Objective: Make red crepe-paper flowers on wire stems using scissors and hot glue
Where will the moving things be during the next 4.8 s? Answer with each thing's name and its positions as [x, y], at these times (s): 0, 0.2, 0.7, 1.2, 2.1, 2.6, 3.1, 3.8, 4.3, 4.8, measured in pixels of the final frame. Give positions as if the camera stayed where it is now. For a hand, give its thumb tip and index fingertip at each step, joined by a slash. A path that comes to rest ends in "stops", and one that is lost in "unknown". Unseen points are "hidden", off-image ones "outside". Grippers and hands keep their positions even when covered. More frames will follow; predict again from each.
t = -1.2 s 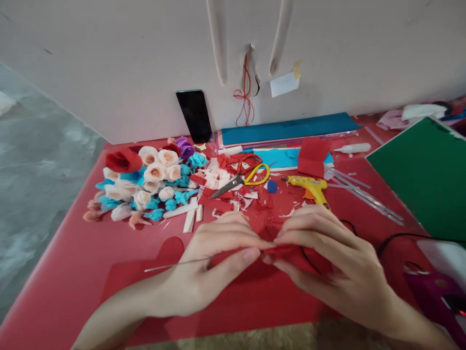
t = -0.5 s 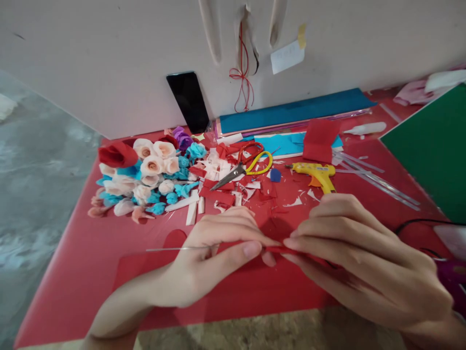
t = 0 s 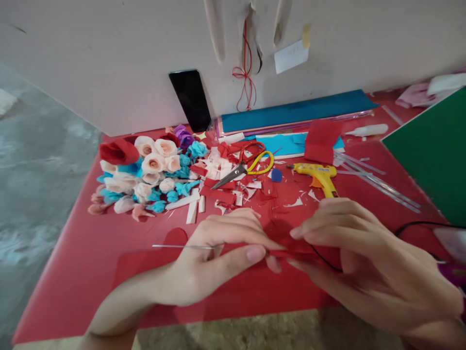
left hand: [264, 250]/[292, 262] [269, 257]/[295, 263] [273, 256]/[297, 268] [277, 257]/[288, 269] [276, 254]/[283, 275] [276, 252]/[287, 270] [270, 246]/[282, 266] [274, 249]/[285, 272] [276, 250]/[285, 270] [273, 252]/[289, 264]
right hand: [299, 248]/[308, 245] [301, 254]/[316, 262] [303, 256]/[295, 267] [306, 257]/[320, 247] [318, 260]/[302, 240] [308, 247]/[313, 278] [321, 240]/[384, 205] [314, 226]/[343, 203] [321, 213]/[326, 189] [303, 216]/[323, 189]

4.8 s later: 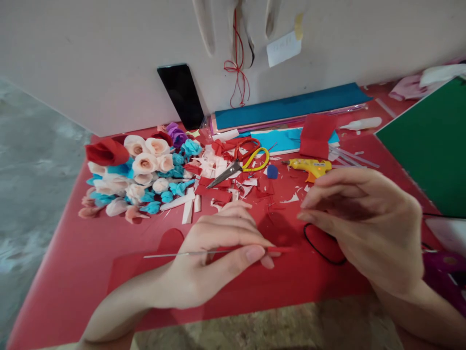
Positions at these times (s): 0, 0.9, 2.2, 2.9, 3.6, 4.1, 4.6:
wire stem with red paper-wrapped tip: [227, 252] [227, 252] [230, 237] [232, 243] [265, 227] [257, 153] [230, 195]
left hand: [266, 251]/[283, 262] [267, 250]/[281, 267] [260, 235]/[276, 241] [264, 245]/[282, 244] [263, 233]/[272, 243] [255, 209]/[255, 193] [264, 218]/[261, 217]
right hand: [297, 212]/[316, 184] [294, 189]/[298, 170] [294, 238]/[268, 222] [285, 236]/[277, 241] [287, 225]/[275, 226] [299, 197]/[290, 202] [276, 217]/[273, 215]

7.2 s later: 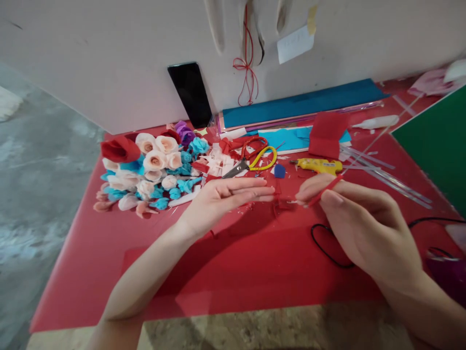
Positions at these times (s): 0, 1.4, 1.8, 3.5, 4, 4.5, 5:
wire stem with red paper-wrapped tip: [357, 160] [261, 186] [228, 231] hidden hidden hidden [256, 250]
left hand: [256, 193]/[271, 184] [272, 219]/[272, 219] [265, 215]/[277, 212] [295, 262]/[280, 220] [264, 237]/[274, 212] [285, 202]/[272, 206] [256, 176]/[258, 164]
right hand: [321, 194]/[306, 201] [269, 225]/[270, 243] [268, 236]/[260, 240] [282, 238]/[276, 250] [268, 241]/[267, 244] unknown

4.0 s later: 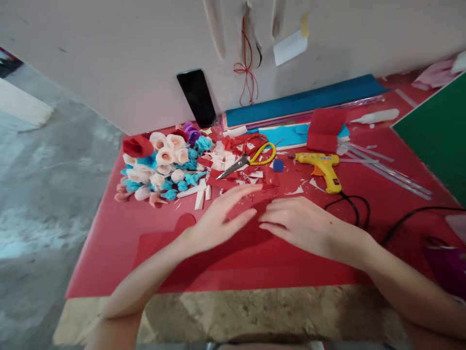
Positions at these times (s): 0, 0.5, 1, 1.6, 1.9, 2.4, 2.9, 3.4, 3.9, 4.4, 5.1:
wire stem with red paper-wrapped tip: hidden hidden [250, 228] [247, 214] [254, 212] [270, 206] [261, 206] [257, 213] [262, 213] [335, 227] [297, 201]
left hand: [256, 216]/[266, 195] [277, 187]/[268, 194] [252, 166]/[255, 157] [234, 161]/[255, 163] [242, 176]/[245, 173] [263, 213]/[264, 210] [262, 215]/[265, 216] [262, 201]/[267, 201] [258, 196]/[265, 204] [264, 194]/[264, 203] [282, 186]/[280, 179]

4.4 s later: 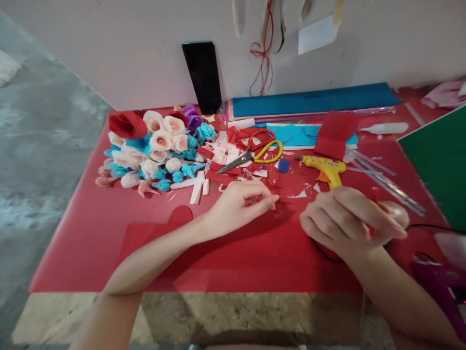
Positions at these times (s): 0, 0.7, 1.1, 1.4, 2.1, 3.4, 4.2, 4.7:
wire stem with red paper-wrapped tip: [370, 253] [324, 216] [333, 204] [324, 214] [314, 218] [332, 212] [318, 205] [327, 205]
red crepe-paper petal: hidden [206, 225] [206, 225] [206, 225] hidden [286, 191] [297, 199] [298, 204]
left hand: [275, 199]/[274, 208] [303, 195]/[299, 186] [248, 173]/[251, 185] [239, 175]/[244, 180] [224, 209]/[248, 204] [281, 189]/[283, 175] [289, 197]/[286, 188] [298, 214]/[301, 199]
right hand: [380, 209]/[384, 234] [323, 192]/[333, 218] [332, 161]/[337, 184] [316, 174]/[322, 194] [301, 191]/[303, 208] [326, 216]/[327, 217] [306, 209]/[313, 203] [307, 204]/[316, 218]

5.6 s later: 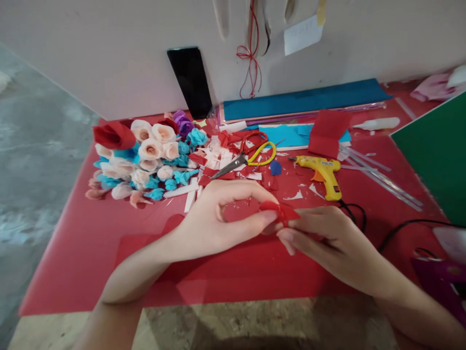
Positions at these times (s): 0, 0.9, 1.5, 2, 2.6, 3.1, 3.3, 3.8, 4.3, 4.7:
wire stem with red paper-wrapped tip: [284, 224] [280, 222] [280, 224] [296, 222] [289, 225] [288, 217] [286, 217] [281, 219] [281, 218] [285, 222]
red crepe-paper petal: [279, 213] [270, 210] [274, 213] [292, 210] [291, 214] [295, 212] [292, 211] [289, 214] [289, 213] [293, 215]
left hand: [274, 213]/[281, 217] [265, 216]/[268, 216] [269, 214]/[270, 223] [280, 226]/[292, 223] [279, 227]/[289, 225] [284, 231]/[295, 221] [282, 224]/[292, 221] [275, 221]/[282, 228] [273, 220]/[286, 227] [272, 226]/[292, 227]
right hand: [275, 231]/[298, 258] [277, 226]/[290, 246] [280, 227]/[295, 248] [292, 228]/[293, 240] [282, 239]/[277, 241] [285, 229]/[289, 237] [284, 226]/[292, 236] [280, 231]/[303, 245] [279, 228]/[296, 244] [283, 239]/[299, 256]

